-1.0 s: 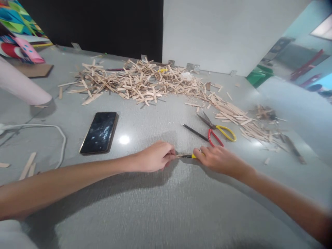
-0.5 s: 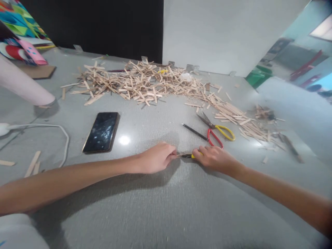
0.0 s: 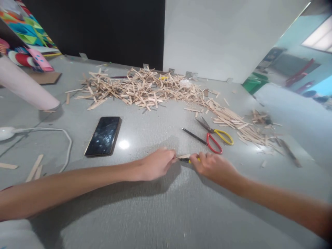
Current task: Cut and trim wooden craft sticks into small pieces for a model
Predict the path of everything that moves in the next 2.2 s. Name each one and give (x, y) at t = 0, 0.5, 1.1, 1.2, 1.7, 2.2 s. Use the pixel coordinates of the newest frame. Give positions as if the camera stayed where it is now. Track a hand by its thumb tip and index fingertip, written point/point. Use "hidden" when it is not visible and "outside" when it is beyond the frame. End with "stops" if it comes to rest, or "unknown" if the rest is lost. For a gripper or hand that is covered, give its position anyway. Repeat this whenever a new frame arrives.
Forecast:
yellow and black utility knife: (194, 160) (194, 164) (192, 155) (191, 155) (189, 157) (184, 159)
short wooden craft stick: (179, 158) (180, 158) (173, 141) (171, 141) stops
left hand: (173, 160)/(171, 168) (177, 160)/(172, 168) (178, 149)/(179, 139) (177, 149)/(179, 139) (176, 154)/(177, 138) (176, 152)/(177, 140)
right hand: (200, 158)/(197, 160) (202, 157)/(198, 158) (194, 164)/(186, 152) (194, 163)/(185, 151) (192, 166)/(186, 157) (192, 165)/(187, 163)

